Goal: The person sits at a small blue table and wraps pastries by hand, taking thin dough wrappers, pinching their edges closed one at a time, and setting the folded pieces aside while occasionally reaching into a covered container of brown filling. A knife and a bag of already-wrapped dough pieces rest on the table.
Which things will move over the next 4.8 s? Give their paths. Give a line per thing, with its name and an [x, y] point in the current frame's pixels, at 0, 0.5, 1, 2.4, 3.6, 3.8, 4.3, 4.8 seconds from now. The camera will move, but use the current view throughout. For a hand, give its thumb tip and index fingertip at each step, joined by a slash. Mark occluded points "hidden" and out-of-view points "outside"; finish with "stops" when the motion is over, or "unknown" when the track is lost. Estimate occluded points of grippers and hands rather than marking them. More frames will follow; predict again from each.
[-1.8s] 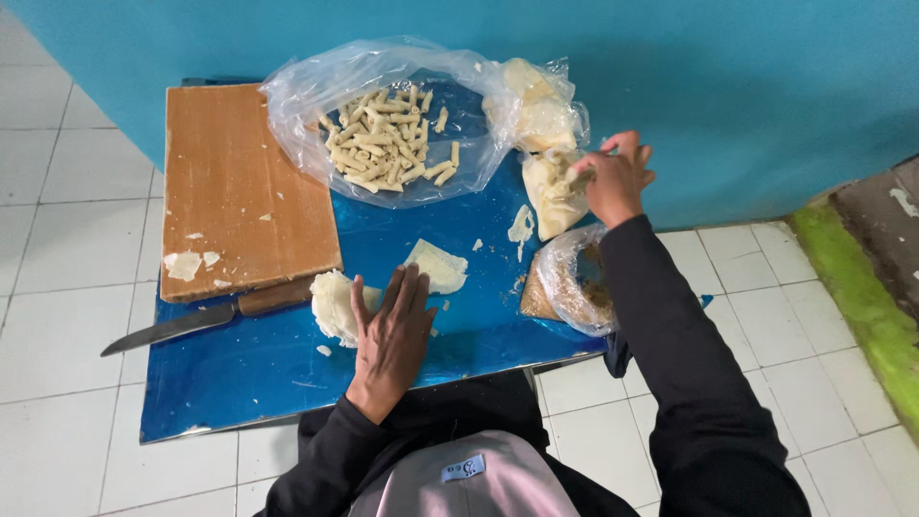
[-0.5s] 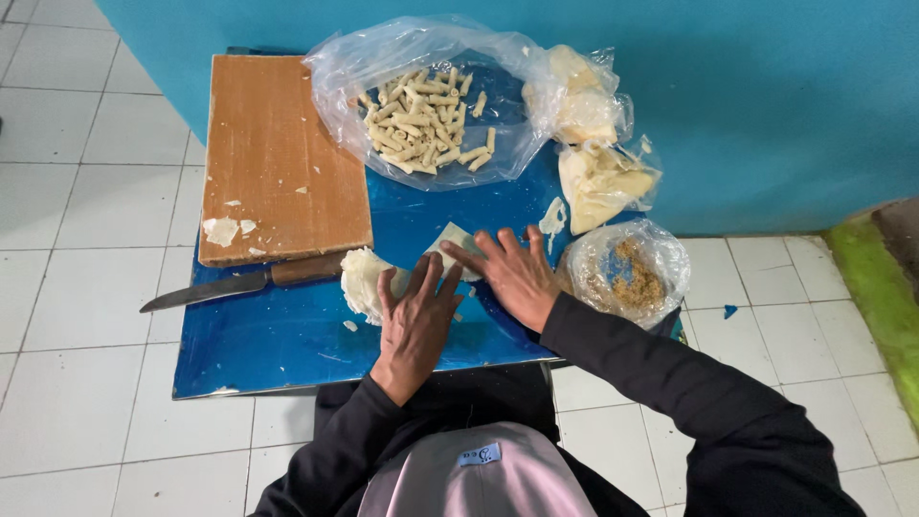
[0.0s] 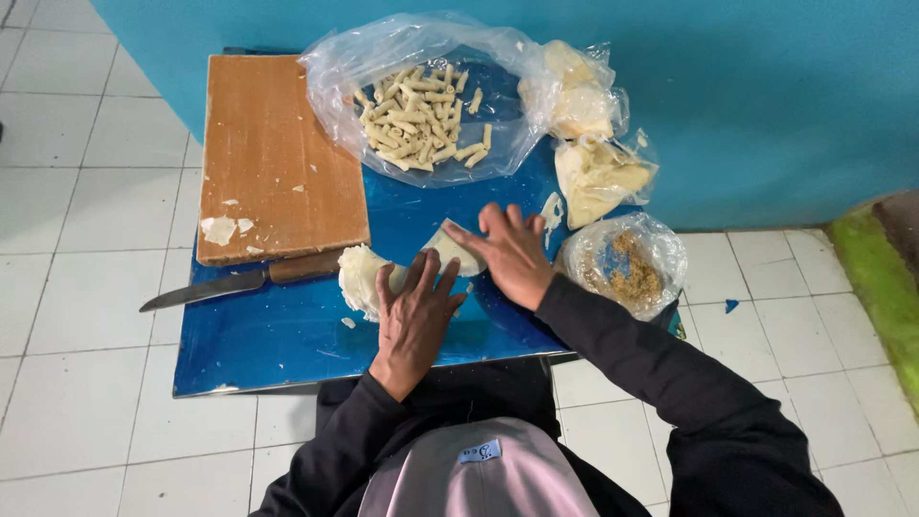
left hand: [461, 295]/[454, 261] [456, 293]/[451, 259] [444, 269]/[437, 255] [441, 265]/[430, 245] [448, 260]/[451, 252] [443, 268]/[457, 253] [457, 281]/[460, 260] [459, 264]/[455, 257]
right hand: [499, 244]/[449, 230] [493, 251]/[447, 224] [630, 257]/[605, 250] [495, 281]/[455, 256] [495, 260]/[481, 250] [504, 261]/[499, 246] [485, 271]/[472, 252] [473, 258]/[475, 253]

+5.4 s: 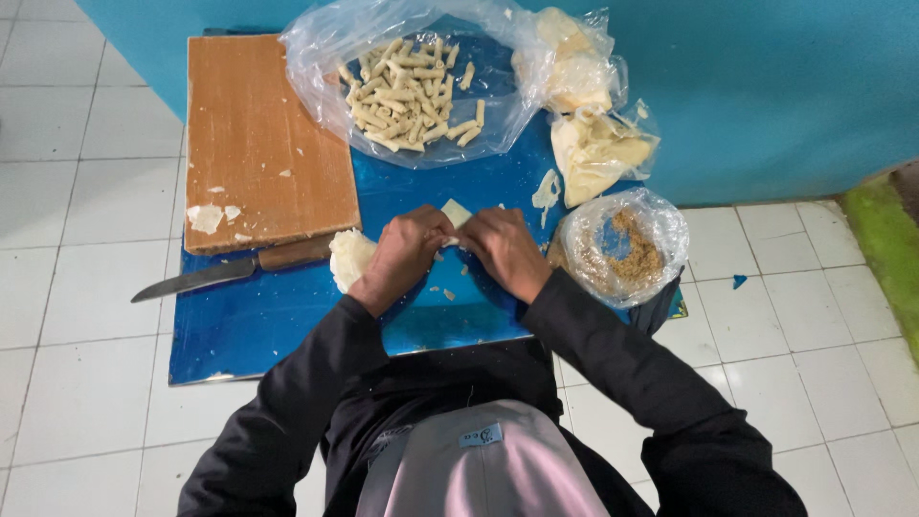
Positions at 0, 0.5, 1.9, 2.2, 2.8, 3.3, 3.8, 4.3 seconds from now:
thin dough wrapper (rolled pastry): [455, 224] [457, 222] [456, 212] [460, 208] hidden hidden [488, 122] [488, 122]
left hand: [448, 236]/[449, 231] [460, 227]/[455, 222] [442, 228]/[436, 205] [446, 229]/[434, 208] [446, 229]/[425, 215] [432, 230]/[419, 212] [425, 228]/[415, 214] [418, 231]/[410, 218]
right hand: [461, 243]/[465, 236] [462, 235]/[464, 227] [482, 232]/[463, 207] [478, 205]/[459, 185] [564, 72]/[545, 68] [529, 238]/[523, 213] [623, 193]/[613, 191] [619, 229]/[601, 214]

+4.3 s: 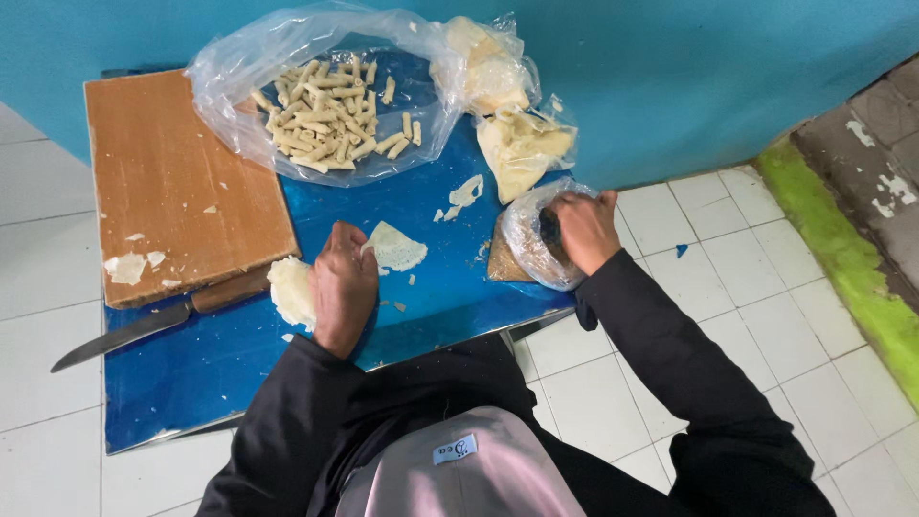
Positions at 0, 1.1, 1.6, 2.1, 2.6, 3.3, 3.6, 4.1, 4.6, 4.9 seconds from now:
thin dough wrapper (rolled pastry): [395, 248] [393, 250] [411, 250] [412, 246] [417, 248] [411, 244] [414, 242] stops
left hand: [368, 251]/[358, 239] [392, 253]/[392, 242] [381, 267]/[392, 255] [409, 247]/[409, 241] [413, 265]/[413, 255] [421, 276]/[417, 254] [414, 247]/[409, 244] [410, 253]/[408, 245] [412, 245]/[405, 239] [406, 234]/[407, 232]
right hand: [564, 220]/[546, 208] [416, 257]/[402, 253] [450, 272]/[418, 247] [450, 268]/[421, 249] [469, 273]/[438, 253] [439, 261]/[423, 248] [426, 246]/[431, 239] [418, 251]/[422, 244] [420, 243]/[422, 240] [419, 252]/[423, 242]

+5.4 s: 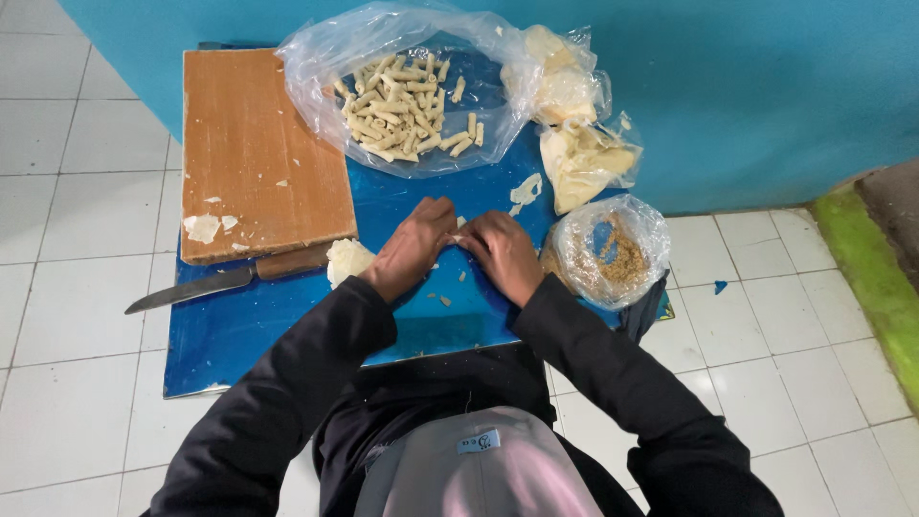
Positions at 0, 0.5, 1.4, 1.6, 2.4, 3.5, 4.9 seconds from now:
thin dough wrapper (rolled pastry): [459, 230] [461, 227] [456, 221] [451, 175] [459, 117] stops
thin dough wrapper (rolled pastry): hidden hidden hidden hidden [416, 240] [443, 238] [436, 249]
stack of dough wrappers: [347, 261] [347, 261] [386, 278] [369, 274] [370, 271] [349, 267] [349, 267]
left hand: [455, 240]/[453, 232] [454, 231]/[456, 221] [384, 223]/[380, 209] [348, 265]/[315, 253] [356, 266]/[354, 270] [436, 281]/[439, 253] [441, 291]/[436, 260]
right hand: [460, 240]/[467, 234] [469, 230]/[470, 223] [469, 226]/[461, 214] [462, 165]/[450, 150] [429, 233]/[432, 228] [607, 164]/[577, 155] [473, 252]/[435, 230]

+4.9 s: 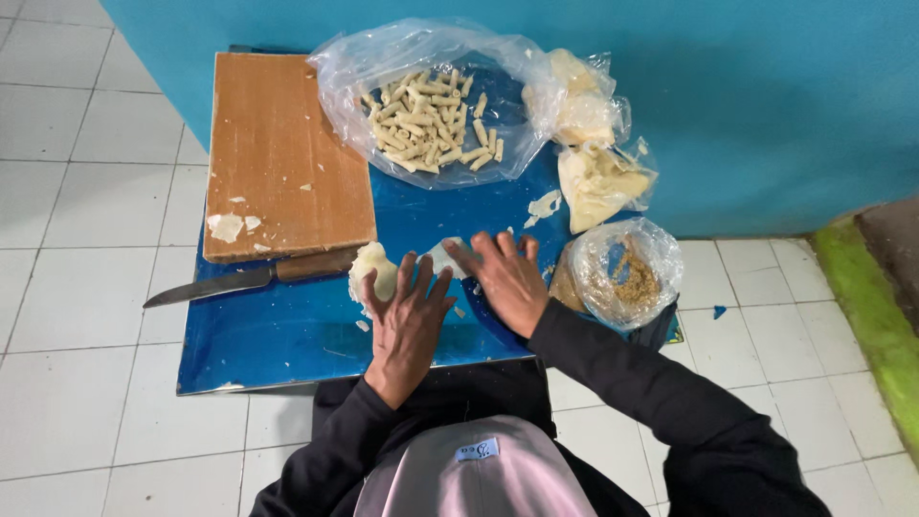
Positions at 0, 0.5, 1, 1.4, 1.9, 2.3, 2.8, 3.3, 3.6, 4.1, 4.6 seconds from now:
left hand: [449, 301]/[446, 269] [433, 281]/[433, 265] [431, 280]/[410, 261] [434, 280]/[419, 264] [441, 277]/[425, 261] [433, 273]/[421, 258] [427, 275]/[424, 249] [431, 275]/[427, 237] stops
right hand: [483, 263]/[446, 239] [634, 254]/[611, 256] [599, 280]/[592, 276] [531, 258]/[532, 255] [483, 283]/[457, 263] [545, 270]/[515, 258] [599, 282]/[594, 273] [497, 258]/[497, 256] [484, 286]/[465, 267] [483, 271]/[493, 266] [472, 280]/[459, 266]

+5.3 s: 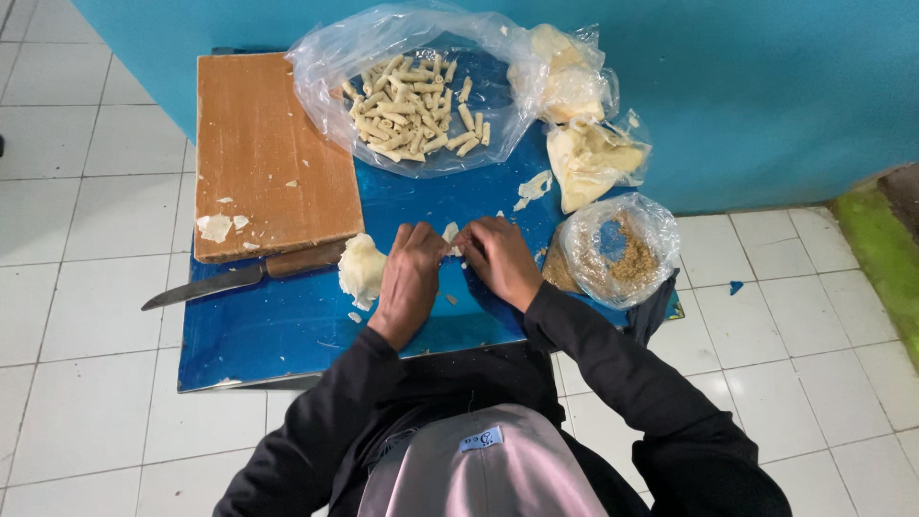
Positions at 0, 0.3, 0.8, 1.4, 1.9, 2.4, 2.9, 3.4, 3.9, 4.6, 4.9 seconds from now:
thin dough wrapper (rolled pastry): [451, 240] [451, 243] [451, 240] [454, 239] [452, 237] [451, 233] [450, 222] [450, 201] [469, 117] stops
stack of dough wrappers: [360, 269] [360, 269] [360, 269] [360, 269] [360, 269] [360, 269] [360, 269] [371, 269] [390, 253] [416, 244] [425, 244]
left hand: [443, 251]/[445, 249] [441, 236]/[441, 237] [445, 264]/[445, 248] [450, 235]/[448, 233] [445, 242]/[446, 235] [440, 232]/[441, 229] [439, 226]/[444, 216] [367, 279]/[337, 268] [395, 265]/[385, 268] [425, 261]/[428, 256] [431, 266]/[432, 263]
right hand: [458, 243]/[463, 243] [458, 252]/[458, 246] [459, 256]/[459, 249] [459, 254]/[464, 245] [458, 246]/[465, 239] [466, 243]/[463, 230] [474, 237]/[457, 218] [458, 209]/[450, 198] [426, 237]/[422, 230] [435, 267]/[432, 252] [448, 258]/[442, 256]

